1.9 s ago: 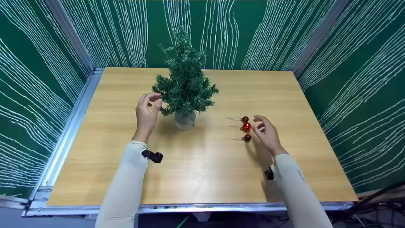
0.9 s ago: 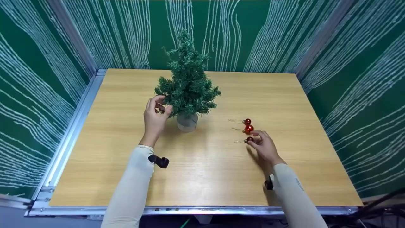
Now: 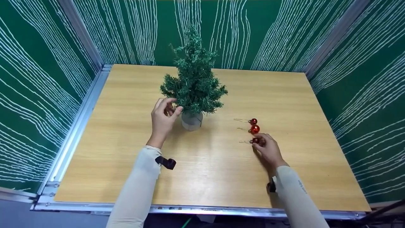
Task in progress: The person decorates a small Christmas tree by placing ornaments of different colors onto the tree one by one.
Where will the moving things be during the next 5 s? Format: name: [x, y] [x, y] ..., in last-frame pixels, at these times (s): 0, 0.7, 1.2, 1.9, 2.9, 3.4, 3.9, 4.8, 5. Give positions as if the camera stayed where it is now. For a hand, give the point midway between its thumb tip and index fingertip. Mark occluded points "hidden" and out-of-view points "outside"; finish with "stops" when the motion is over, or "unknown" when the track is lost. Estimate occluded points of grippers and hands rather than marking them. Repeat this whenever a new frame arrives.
small dark red ball ornament: [256, 141] [256, 141] [256, 141] [255, 141] [253, 132] [254, 130] [255, 129] [245, 121] [243, 119]
right hand: [261, 138] [263, 139] [263, 140] [261, 139] [259, 132] [260, 129] [262, 127] [251, 120] [249, 119]

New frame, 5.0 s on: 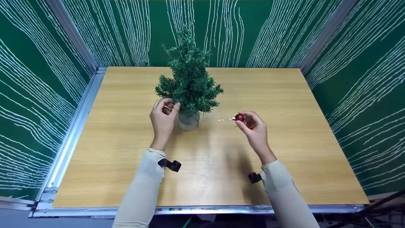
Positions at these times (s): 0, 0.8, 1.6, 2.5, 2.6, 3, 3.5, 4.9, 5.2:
small dark red ball ornament: [239, 118] [227, 117] [216, 115] [209, 115] [208, 115] [207, 114] [207, 113] [204, 114] [202, 117]
left hand: [184, 101] [184, 101] [183, 102] [183, 104] [183, 103] [182, 105] [184, 109] [198, 113] [197, 112]
right hand: [245, 117] [234, 115] [222, 114] [215, 114] [214, 114] [214, 113] [213, 112] [210, 113] [209, 115]

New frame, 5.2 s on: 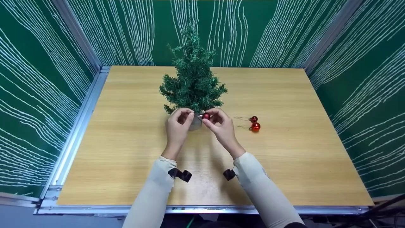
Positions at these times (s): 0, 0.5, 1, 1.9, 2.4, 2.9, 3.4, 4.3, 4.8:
small dark red ball ornament: [206, 117] [201, 120] [198, 122] [197, 122] [197, 122] [197, 119] stops
left hand: [201, 111] [203, 111] [205, 113] [203, 112] [204, 112] [203, 109] [202, 104] [200, 102] [199, 106]
right hand: [213, 115] [208, 120] [205, 122] [207, 115] [206, 114] [206, 111] [207, 106] stops

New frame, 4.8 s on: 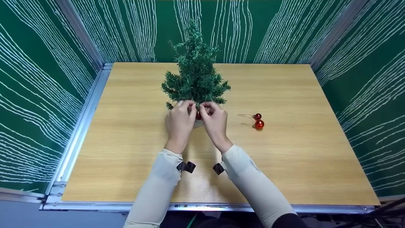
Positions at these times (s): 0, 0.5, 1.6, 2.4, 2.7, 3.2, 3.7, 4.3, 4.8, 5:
left hand: [202, 103] [203, 105] [192, 101] stops
right hand: [209, 105] [210, 107] [226, 104] [276, 105] [279, 113] [271, 120] stops

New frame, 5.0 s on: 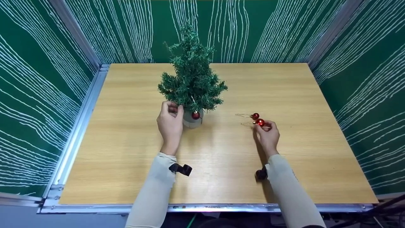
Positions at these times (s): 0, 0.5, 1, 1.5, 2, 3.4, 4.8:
large shiny red ball ornament: [260, 123] [259, 121] [259, 120] [259, 119] [261, 116] [256, 117] [250, 119]
left hand: [187, 105] [185, 104] [183, 103] [180, 102] [175, 99] [168, 95] [169, 98]
right hand: [267, 122] [267, 121] [266, 120] [266, 118] [269, 117] [264, 117] [258, 119]

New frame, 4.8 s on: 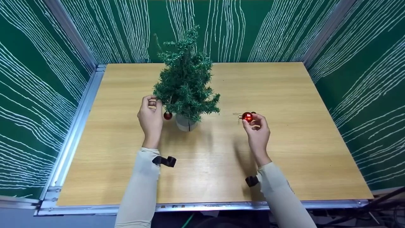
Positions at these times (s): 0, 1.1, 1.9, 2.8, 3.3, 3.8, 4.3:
large shiny red ball ornament: [247, 117] [241, 118] [237, 119] [231, 121] [227, 122] [223, 124] [222, 123]
left hand: [166, 97] [165, 96] [170, 105] [197, 121] [208, 123] [217, 122] [219, 124]
right hand: [255, 117] [249, 118] [244, 119] [238, 121] [235, 121] [231, 122] [230, 123]

